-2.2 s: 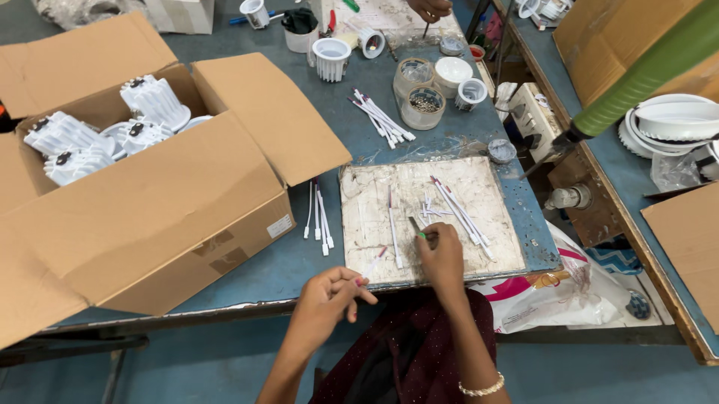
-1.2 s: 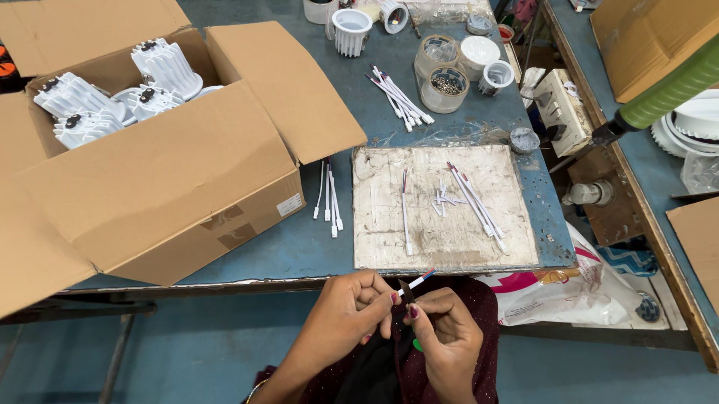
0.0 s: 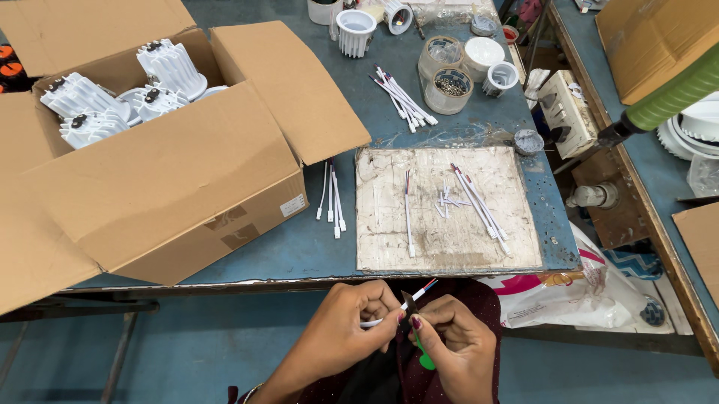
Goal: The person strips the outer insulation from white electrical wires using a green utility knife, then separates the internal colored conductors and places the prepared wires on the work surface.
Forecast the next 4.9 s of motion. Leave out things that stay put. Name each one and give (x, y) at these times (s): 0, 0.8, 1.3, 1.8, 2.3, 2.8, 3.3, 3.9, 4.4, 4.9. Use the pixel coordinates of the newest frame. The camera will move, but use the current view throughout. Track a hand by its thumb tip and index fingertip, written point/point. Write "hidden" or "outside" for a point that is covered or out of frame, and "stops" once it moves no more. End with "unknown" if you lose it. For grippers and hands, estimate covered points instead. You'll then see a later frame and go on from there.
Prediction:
green utility knife: (420, 340) (423, 335) (413, 326) (413, 329) (414, 331) (412, 334) (417, 338) (417, 331) (429, 217) (435, 224)
white wire with connector: (395, 311) (400, 310) (399, 305) (401, 303) (401, 305) (403, 312) (408, 316) (405, 307) (369, 272) (412, 298)
left hand: (403, 316)/(394, 323) (402, 322)/(399, 311) (400, 316)/(399, 301) (402, 317)/(400, 302) (400, 316)/(398, 302) (399, 318)/(398, 313) (403, 323)/(403, 322) (398, 318)/(397, 313) (370, 270)/(381, 281) (396, 306)/(411, 297)
right hand: (417, 323)/(418, 324) (418, 321)/(420, 322) (414, 317)/(418, 315) (412, 317)/(415, 316) (411, 318)/(415, 315) (413, 321)/(415, 318) (418, 325)/(420, 324) (416, 312)/(415, 313) (435, 231)/(442, 216) (408, 301)/(417, 269)

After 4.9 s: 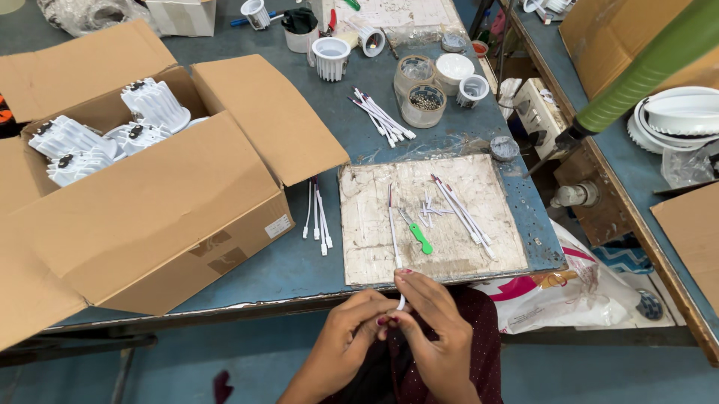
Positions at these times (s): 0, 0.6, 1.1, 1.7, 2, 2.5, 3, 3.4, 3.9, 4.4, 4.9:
white wire with connector: (398, 307) (400, 319) (396, 324) (386, 308) (384, 308) (385, 304) (392, 313) (389, 311) (369, 319) (368, 320) (379, 328)
left hand: (383, 317)/(397, 307) (385, 324)/(375, 316) (385, 323)/(369, 312) (383, 311)/(374, 299) (380, 309)/(389, 304) (381, 305)/(389, 304) (387, 318)/(395, 318) (383, 312)/(366, 304) (384, 314)/(385, 310) (385, 322)/(388, 314) (387, 331)/(392, 321)
right hand: (394, 311)/(400, 278) (393, 322)/(396, 286) (394, 325)/(391, 305) (394, 309)/(394, 289) (407, 301)/(411, 294) (394, 300)/(400, 280) (391, 316)/(392, 296) (393, 309)/(391, 298) (385, 316)/(387, 292) (401, 321)/(393, 302) (406, 328)/(395, 312)

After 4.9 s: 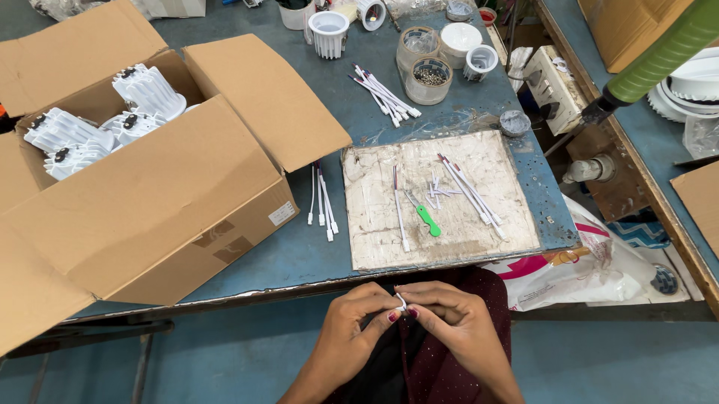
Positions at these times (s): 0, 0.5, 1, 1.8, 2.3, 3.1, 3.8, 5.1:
white wire with connector: (389, 312) (389, 312) (387, 315) (387, 313) (389, 316) (391, 314) (332, 309) (384, 311)
left hand: (397, 314)/(402, 305) (398, 314)/(400, 307) (398, 318)/(401, 312) (394, 316)/(395, 312) (397, 320)/(399, 317) (395, 317)/(398, 313) (345, 307)/(351, 311) (403, 309)/(402, 301)
right hand: (416, 311)/(405, 295) (415, 316)/(406, 298) (408, 317)/(403, 314) (407, 315)/(402, 307) (409, 313)/(417, 309) (416, 307)/(413, 300) (518, 210)/(508, 210) (418, 309)/(413, 297)

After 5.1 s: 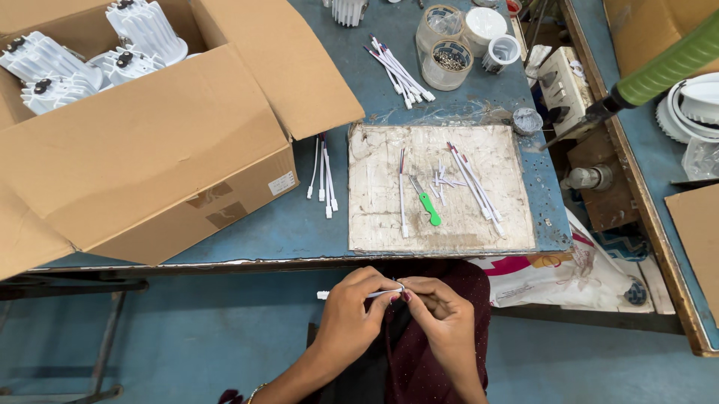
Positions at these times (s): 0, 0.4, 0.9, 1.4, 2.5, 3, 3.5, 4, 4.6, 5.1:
white wire with connector: (376, 294) (378, 293) (350, 274) (360, 267) (333, 179) stops
white wire with connector: (402, 194) (402, 194) (402, 194) (402, 194) (402, 194) (402, 194) (394, 187) (397, 208) (401, 221) (399, 225)
white wire with connector: (475, 183) (475, 183) (475, 183) (475, 183) (475, 183) (481, 189) (504, 191) (416, 211) (411, 221) (407, 225)
left hand: (396, 295)/(396, 287) (394, 293)/(395, 292) (360, 270)/(374, 271) (347, 242)/(360, 237) (308, 221)/(307, 210) (344, 221)/(345, 212) (396, 203)/(381, 205) (389, 223)/(394, 224) (393, 238)/(396, 238) (393, 241)/(394, 240)
right hand: (408, 296)/(405, 284) (418, 289)/(414, 286) (462, 232)/(458, 228) (369, 305)/(367, 304) (452, 200)/(457, 193) (481, 218)/(489, 210) (503, 231)/(500, 223) (418, 263)/(413, 258) (410, 274)/(406, 268) (408, 278)/(403, 269)

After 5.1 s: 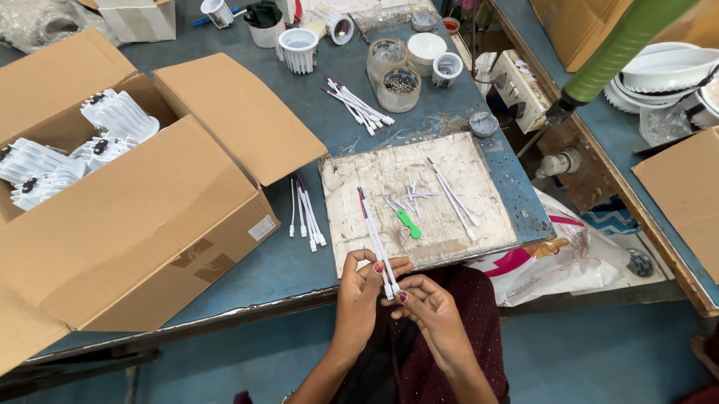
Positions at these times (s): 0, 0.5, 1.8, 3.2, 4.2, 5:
white wire with connector: (375, 246) (374, 249) (406, 285) (381, 267) stops
white wire with connector: (381, 245) (380, 247) (415, 287) (384, 264) (389, 259) (389, 260)
left hand: (378, 261)/(380, 260) (373, 270)/(374, 266) (406, 293)/(417, 291) (388, 277)/(402, 280) (393, 276)/(405, 271) (393, 279)/(405, 272)
right hand: (401, 295)/(396, 286) (394, 299)/(386, 292) (439, 322)/(423, 313) (426, 293)/(413, 289) (409, 307)/(394, 304) (406, 309)/(391, 302)

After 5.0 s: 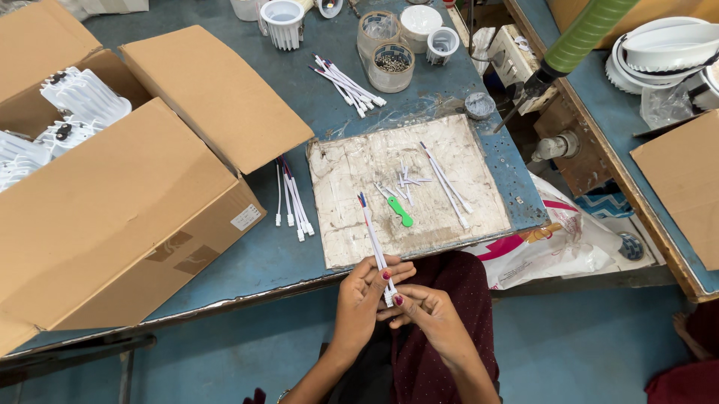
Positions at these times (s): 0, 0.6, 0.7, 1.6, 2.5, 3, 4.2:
white wire with connector: (375, 251) (376, 252) (371, 259) (368, 271) (367, 277) (364, 277) (356, 222)
white wire with connector: (380, 249) (379, 251) (376, 258) (374, 270) (373, 275) (370, 275) (308, 232)
left hand: (385, 268)/(397, 260) (382, 265)/(395, 259) (372, 256)/(387, 251) (363, 255)/(379, 250) (364, 257)/(379, 257) (357, 258)/(378, 259) (305, 237)/(320, 226)
right hand: (398, 297)/(383, 290) (394, 300)/(381, 299) (393, 303)/(380, 302) (390, 313)/(376, 312) (388, 317)/(374, 317) (382, 317)/(370, 318) (392, 237)/(389, 238)

